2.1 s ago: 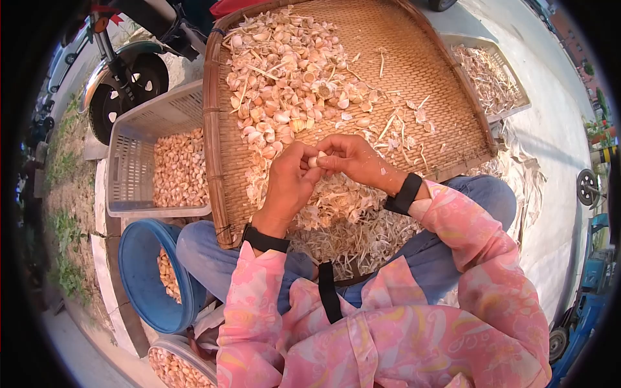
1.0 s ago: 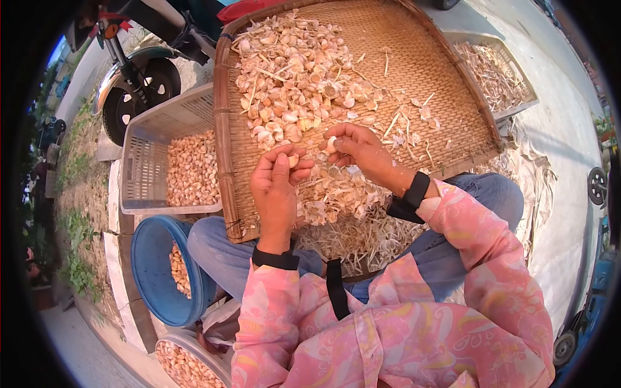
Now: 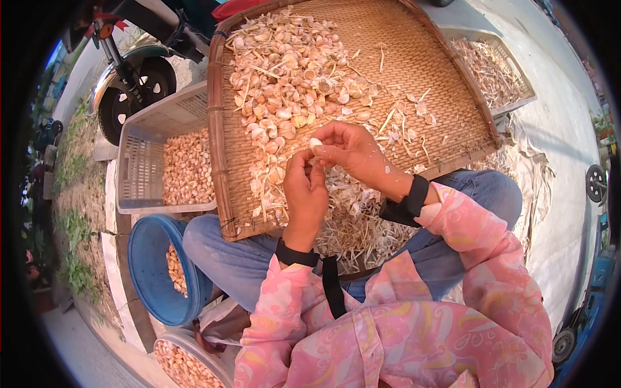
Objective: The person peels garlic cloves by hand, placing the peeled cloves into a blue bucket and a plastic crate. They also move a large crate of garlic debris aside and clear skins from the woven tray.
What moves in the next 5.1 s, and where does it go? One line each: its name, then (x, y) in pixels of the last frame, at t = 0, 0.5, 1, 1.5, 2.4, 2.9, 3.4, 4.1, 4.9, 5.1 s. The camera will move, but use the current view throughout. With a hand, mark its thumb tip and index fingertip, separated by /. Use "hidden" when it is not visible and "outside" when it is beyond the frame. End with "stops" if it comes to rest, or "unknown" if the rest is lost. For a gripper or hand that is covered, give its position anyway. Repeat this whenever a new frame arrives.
garlic clove: (315, 144) (284, 194) (228, 243) hidden hidden hidden hidden hidden hidden hidden
garlic clove: hidden hidden hidden (298, 164) (209, 216) (168, 243) hidden hidden hidden hidden
left hand: (315, 162)/(314, 154) (268, 184)/(287, 176) (236, 243)/(213, 223) (228, 331)/(218, 322) (278, 188)/(286, 195) (163, 240)/(167, 238) (258, 170)/(255, 162) (217, 156)/(228, 154) (275, 144)/(284, 138) (280, 151)/(288, 143)
right hand: (316, 152)/(312, 143) (355, 118)/(352, 105) (327, 141)/(324, 131) (303, 168)/(295, 158) (291, 193)/(296, 188) (318, 169)/(327, 163) (293, 145)/(286, 139) (299, 147)/(293, 143) (276, 141)/(282, 138) (279, 144)/(284, 145)

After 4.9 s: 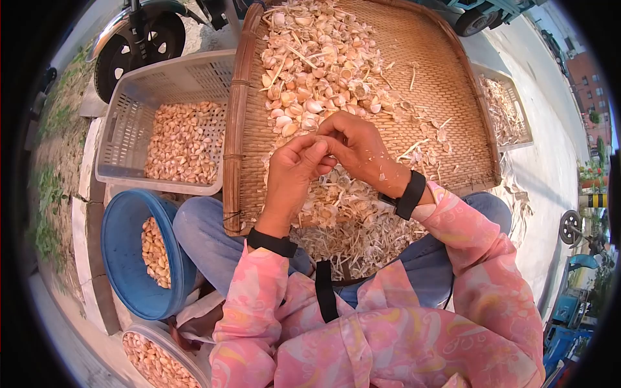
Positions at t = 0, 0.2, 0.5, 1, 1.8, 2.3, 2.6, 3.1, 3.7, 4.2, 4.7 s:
garlic clove: hidden hidden hidden hidden (300, 160) (312, 168) (248, 159) (204, 136) hidden hidden hidden
garlic clove with loose skin: hidden hidden hidden hidden hidden hidden hidden hidden hidden (312, 159) (264, 150)
left hand: (322, 142)/(325, 137) (325, 151)/(331, 144) (320, 157)/(319, 147) (200, 132)/(183, 120) (300, 164)/(297, 154) (311, 171)/(313, 161) (249, 160)/(250, 150) (207, 141)/(195, 118) (330, 149)/(329, 149) (301, 149)/(316, 150) (257, 142)/(263, 142)
right hand: (320, 139)/(325, 136) (325, 144)/(328, 146) (344, 132)/(343, 133) (295, 157)/(292, 146) (317, 166)/(312, 154) (329, 165)/(333, 157) (335, 145)/(331, 136) (326, 146)/(317, 139) (336, 159)/(332, 142) (341, 151)/(338, 145) (293, 135)/(291, 129)

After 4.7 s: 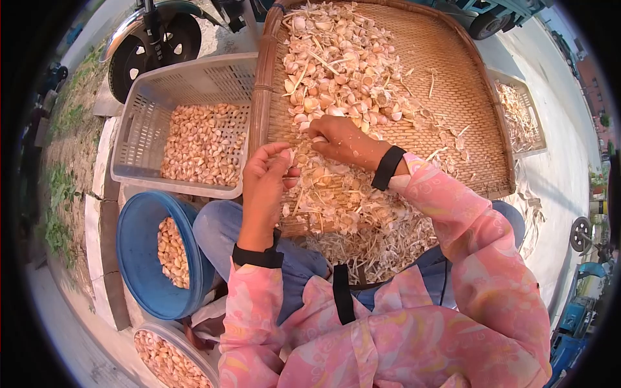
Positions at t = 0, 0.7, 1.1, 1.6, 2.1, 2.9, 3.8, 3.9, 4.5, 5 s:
garlic clove with loose skin: (290, 157) (265, 157) (261, 159) hidden hidden hidden hidden hidden hidden hidden
left hand: (283, 150)/(289, 149) (245, 143)/(273, 140) (242, 149)/(269, 140) (214, 122)/(213, 115) (338, 148)/(337, 143) (333, 253)/(348, 236) outside (363, 371)/(382, 364) (356, 136)/(359, 128) (348, 142)/(347, 140)
right hand: (317, 142)/(315, 136) (316, 140)/(312, 131) (293, 107)/(287, 99) (330, 141)/(323, 136) (378, 152)/(373, 144) (355, 144)/(355, 134) (370, 167)/(366, 156) (373, 165)/(368, 154) (518, 370)/(533, 364) (532, 377)/(532, 378)

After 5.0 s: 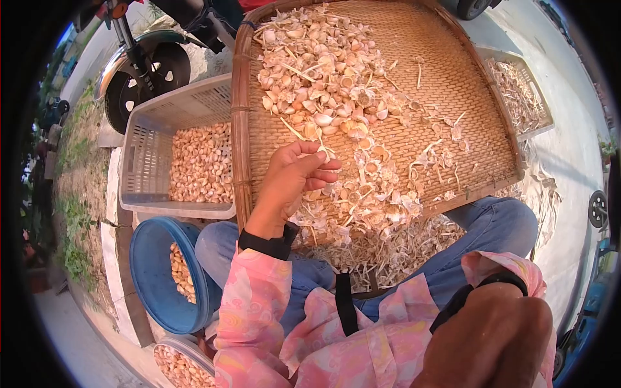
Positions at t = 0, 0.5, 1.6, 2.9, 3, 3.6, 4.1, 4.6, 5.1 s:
garlic clove: (324, 153) (205, 148) hidden hidden hidden hidden hidden hidden hidden
garlic clove: hidden hidden hidden (326, 148) (324, 149) (351, 154) (362, 158) (378, 136) hidden
left hand: (321, 153)/(322, 150) (212, 150)/(211, 142) (308, 175)/(304, 170) outside outside outside (232, 160)/(228, 147) (325, 157)/(323, 145) outside

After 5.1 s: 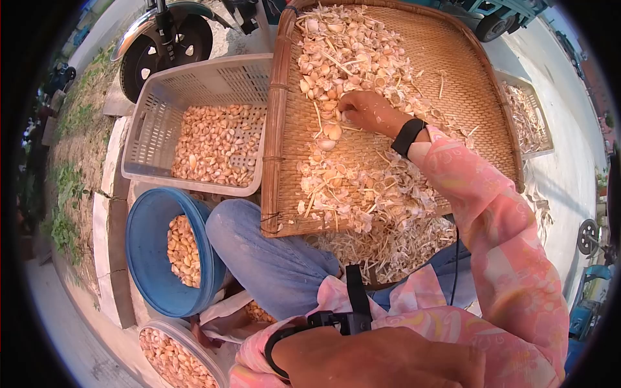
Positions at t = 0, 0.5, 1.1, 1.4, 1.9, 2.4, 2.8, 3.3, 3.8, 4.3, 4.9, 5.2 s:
garlic clove: hidden (360, 131) (376, 144) (387, 139) hidden hidden hidden (373, 135) hidden hidden hidden hidden
large garlic clove: (326, 145) (326, 145) (326, 145) (326, 145) (338, 145) (356, 146) (342, 181) (287, 214) hidden hidden (486, 258) (188, 141)
garlic clove: hidden hidden hidden hidden hidden hidden hidden hidden hidden (390, 126) (400, 133) (357, 124)
left hand: outside outside outside/(508, 387) (236, 134)/(241, 126) (334, 151)/(333, 141) (355, 146)/(358, 132) (336, 180)/(342, 165) (274, 214)/(281, 197) outside outside/(511, 378) (456, 274)/(492, 238) (181, 147)/(190, 134)
right hand: (345, 111)/(339, 105) (366, 135)/(365, 126) (382, 156)/(380, 141) (392, 149)/(391, 135) (516, 363)/(533, 362) (517, 366)/(532, 365) (502, 292)/(510, 284) (377, 139)/(368, 123) (382, 127)/(377, 118) (394, 129)/(393, 122) (409, 129)/(398, 130) (368, 124)/(358, 128)

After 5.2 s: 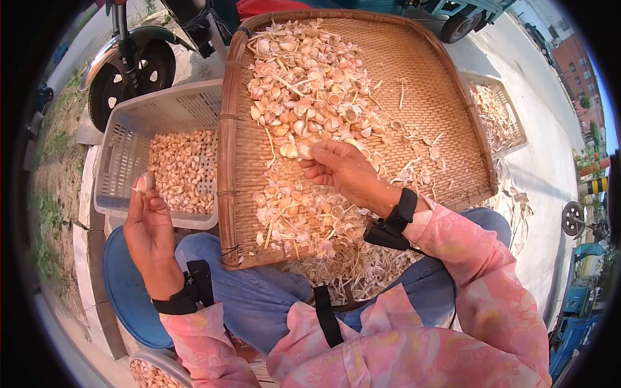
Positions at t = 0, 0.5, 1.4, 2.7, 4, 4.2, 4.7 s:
left hand: (137, 191)/(145, 176) (250, 170)/(254, 160) (340, 204)/(306, 165) outside outside outside outside
right hand: (315, 151)/(307, 154) (328, 145)/(326, 138) (330, 189)/(335, 183) (293, 220)/(282, 210) (330, 219)/(322, 208) stops

